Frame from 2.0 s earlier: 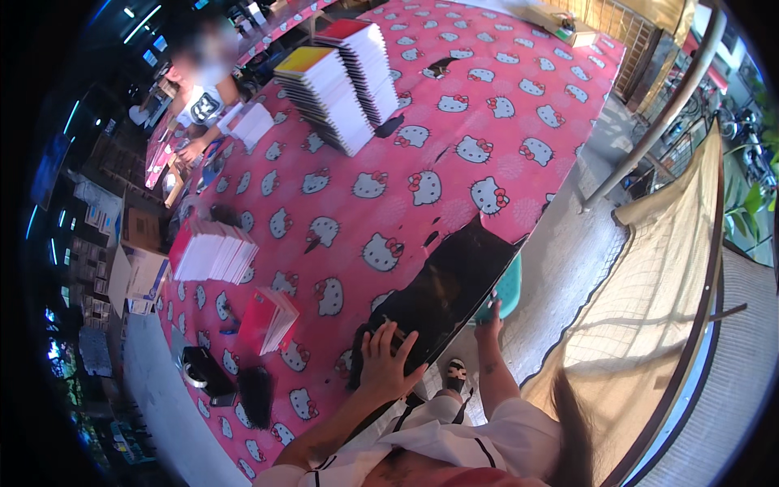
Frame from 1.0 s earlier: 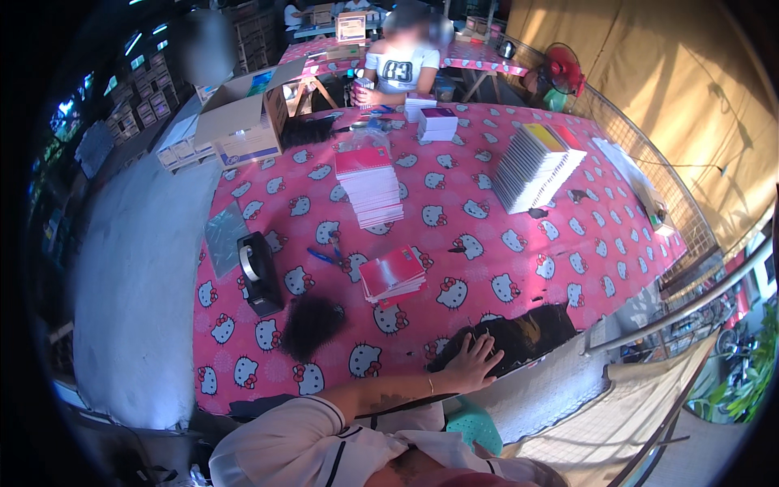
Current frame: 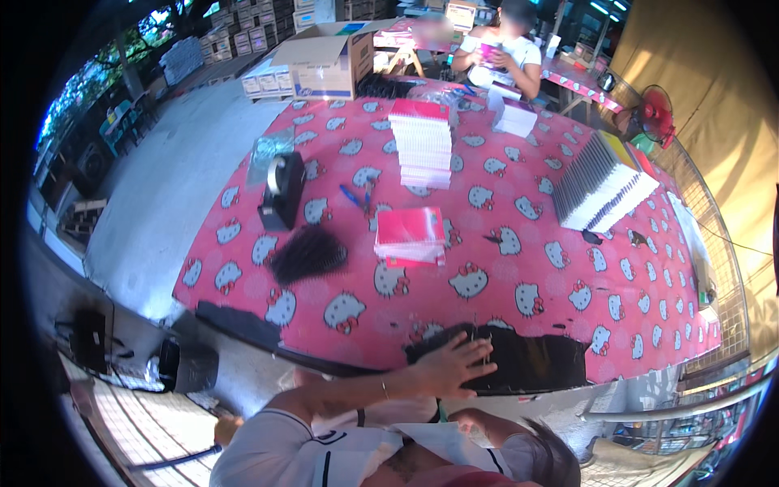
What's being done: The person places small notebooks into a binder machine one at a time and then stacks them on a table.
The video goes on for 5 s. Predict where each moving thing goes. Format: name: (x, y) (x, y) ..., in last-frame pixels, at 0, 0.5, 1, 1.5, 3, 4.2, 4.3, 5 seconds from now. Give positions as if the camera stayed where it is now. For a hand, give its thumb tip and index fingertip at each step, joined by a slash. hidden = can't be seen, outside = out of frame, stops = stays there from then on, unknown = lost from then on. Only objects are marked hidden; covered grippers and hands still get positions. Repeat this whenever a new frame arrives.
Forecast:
bundle of black spiral coils: (308, 253) (308, 253) (313, 253) (311, 254) (285, 252) stops
small pink notebook: (408, 226) (408, 226) (408, 226) (408, 226) (403, 318) (390, 337) stops
black spiral coil: hidden hidden hidden hidden hidden (326, 325) (326, 325) (342, 330)
left hand: (473, 394)/(495, 364) (455, 385)/(468, 361) (316, 276)/(293, 230) (313, 267)/(287, 237) (378, 318)/(384, 305) (346, 333)/(342, 312) (341, 329)/(336, 309) (343, 337)/(340, 326)
right hand: (445, 413)/(449, 412) outside unknown

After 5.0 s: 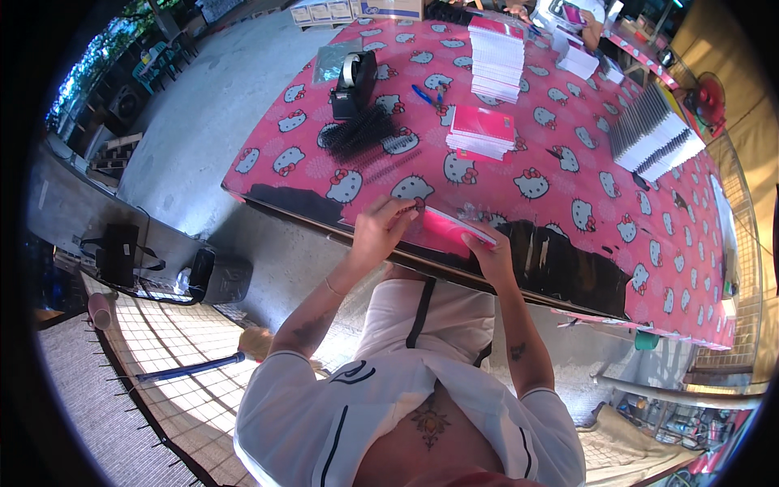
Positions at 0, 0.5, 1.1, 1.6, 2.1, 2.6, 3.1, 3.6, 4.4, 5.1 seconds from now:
small pink notebook: (456, 231) (457, 232) (455, 230) (452, 233) (449, 230) (449, 232) (445, 227) (453, 232) (433, 224) (462, 240)
black spiral coil: (411, 208) (424, 212) hidden hidden (439, 217) (441, 218) (442, 216) (450, 227) (437, 218) (524, 223)
left hand: (411, 216)/(410, 203) (424, 219)/(428, 202) (442, 235)/(433, 191) (444, 247)/(433, 199) (433, 222)/(438, 211) (434, 226)/(443, 201) (449, 262)/(438, 214) (450, 245)/(449, 201) (466, 263)/(465, 221) (458, 237)/(463, 224)

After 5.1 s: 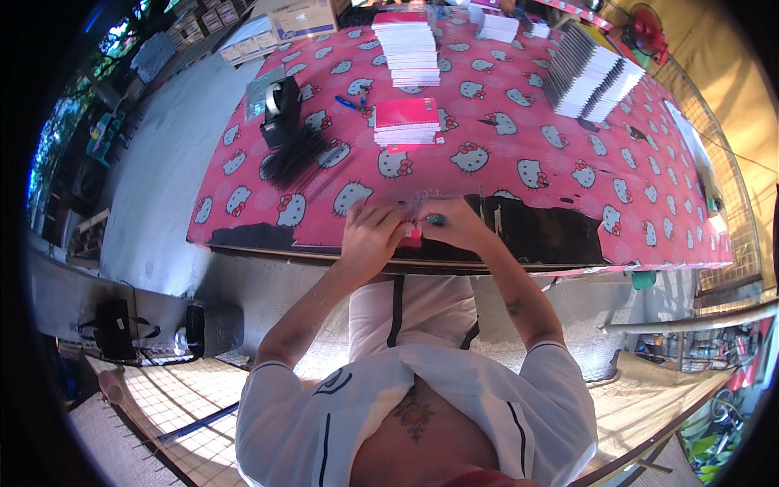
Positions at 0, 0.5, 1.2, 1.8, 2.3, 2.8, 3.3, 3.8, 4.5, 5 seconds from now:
small pink notebook: (410, 231) (498, 187) (516, 195) stops
small pink notebook: (407, 113) (409, 112) (428, 206) (424, 207) (417, 219) (412, 225) (417, 221) (411, 217) (398, 225) (396, 220)
black spiral coil: (468, 198) (523, 188) hidden hidden hidden hidden hidden hidden hidden hidden
black spiral coil: hidden hidden hidden (364, 196) (382, 205) (389, 210) (404, 205) (405, 207) (397, 217) (398, 215)
left hand: (405, 229)/(405, 215) (422, 136)/(426, 120) (369, 171)/(368, 160) (375, 203)/(376, 193) (381, 213)/(381, 200) (384, 217)/(382, 206) (409, 236)/(384, 194) (419, 254)/(397, 211) (424, 266)/(410, 221) (433, 266)/(419, 218)
right hand: (419, 226)/(421, 218) (505, 183)/(516, 160) (435, 214)/(445, 186) (430, 211)/(426, 198) (425, 221)/(421, 208) (423, 226)/(418, 213) (419, 222)/(416, 208) (418, 224)/(412, 208) (412, 231)/(407, 214) (415, 233)/(409, 215)

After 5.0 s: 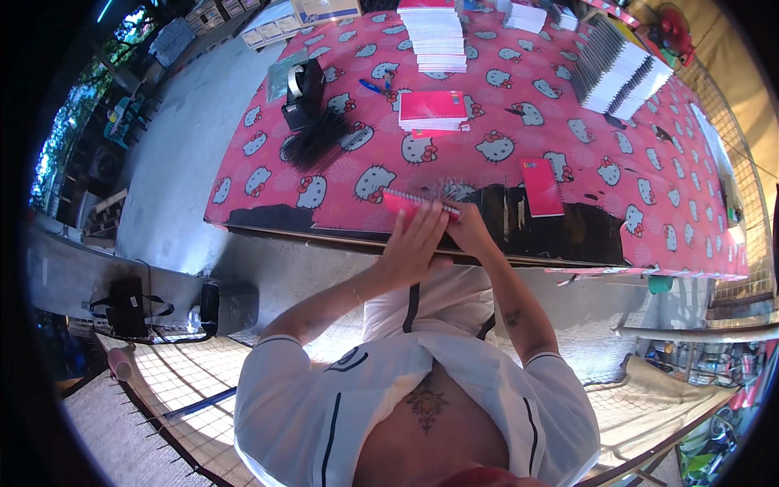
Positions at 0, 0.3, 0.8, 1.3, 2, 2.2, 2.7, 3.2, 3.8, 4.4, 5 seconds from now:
small pink notebook: (419, 206) (417, 210) (448, 219) (542, 162) (535, 174) stops
small pink notebook: (432, 105) (432, 105) (432, 105) (432, 105) (432, 105) (432, 105) (462, 174) (450, 195) (450, 196) (447, 200) (440, 208)
black spiral coil: hidden hidden hidden hidden hidden hidden hidden (353, 133) (395, 175) (416, 180) (422, 190)
left hand: (454, 255)/(442, 205) (450, 235)/(440, 195) (437, 217)/(441, 203) (515, 182)/(527, 174) (540, 206)/(542, 188) (502, 159)/(504, 141) (446, 174)/(456, 157) (359, 141)/(358, 135) (402, 183)/(401, 174) (422, 189)/(422, 164) (416, 198)/(419, 186)
right hand: (437, 220)/(432, 202) (434, 220)/(430, 205) (462, 212)/(459, 204) (547, 215)/(561, 188) (547, 210)/(553, 185) (549, 211)/(556, 186) (476, 195)/(492, 161) (458, 202)/(458, 187) (460, 204)/(456, 188) (459, 205)/(455, 191) (449, 210)/(443, 194)

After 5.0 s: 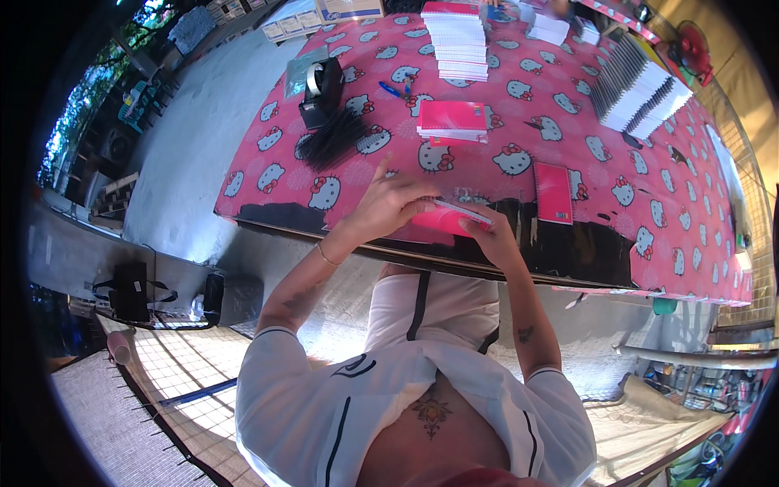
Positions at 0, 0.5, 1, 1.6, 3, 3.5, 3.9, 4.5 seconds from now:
small pink notebook: (453, 218) (457, 220) (455, 218) (457, 220) (475, 224) (502, 188) (553, 190) (549, 190)
small pink notebook: (453, 116) (453, 116) (453, 116) (453, 116) (453, 116) (453, 116) (465, 117) (485, 150)
black spiral coil: (436, 200) (442, 202) (448, 204) (457, 216) hidden hidden hidden hidden
left hand: (430, 207)/(433, 195) (442, 229)/(440, 186) (449, 237)/(437, 186) (458, 260)/(459, 211) (469, 226)/(470, 215) (499, 199)/(507, 181) (458, 127)/(463, 115) (455, 150)/(470, 134)
right hand: (462, 221)/(457, 205) (464, 220)/(459, 204) (460, 219)/(456, 202) (457, 225)/(453, 209) (486, 222)/(484, 220) (506, 203)/(523, 180) (563, 189)/(575, 174) (559, 189)/(575, 178)

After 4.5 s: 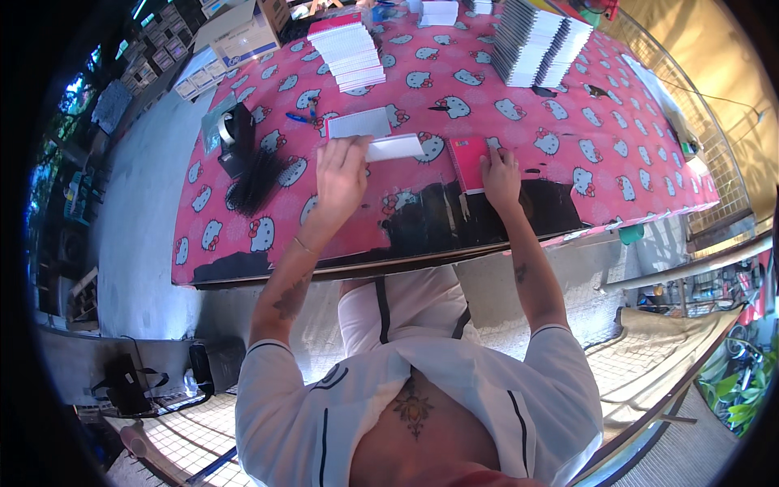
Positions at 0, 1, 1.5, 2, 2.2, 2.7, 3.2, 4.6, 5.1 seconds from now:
small pink notebook: (389, 149) (391, 203) (390, 206) (389, 208) (389, 207) (389, 209) (389, 210) (386, 211) (402, 206)
black spiral coil: hidden hidden hidden hidden (287, 175) (326, 197) (342, 205) (342, 203) hidden
left hand: (361, 158)/(369, 138) (362, 169)/(361, 147) (357, 144)/(356, 123) (285, 181)/(277, 175) (292, 183)/(286, 179) (330, 201)/(328, 185) (342, 204)/(341, 202) (348, 201)/(346, 197) (382, 211)/(363, 173)
right hand: (480, 161)/(493, 144) (400, 207)/(403, 197) (398, 210)/(400, 196) (398, 212)/(398, 200) (399, 212)/(395, 199) (399, 213)/(396, 199) (399, 213)/(396, 201) (401, 212)/(399, 201) (408, 202)/(406, 190)

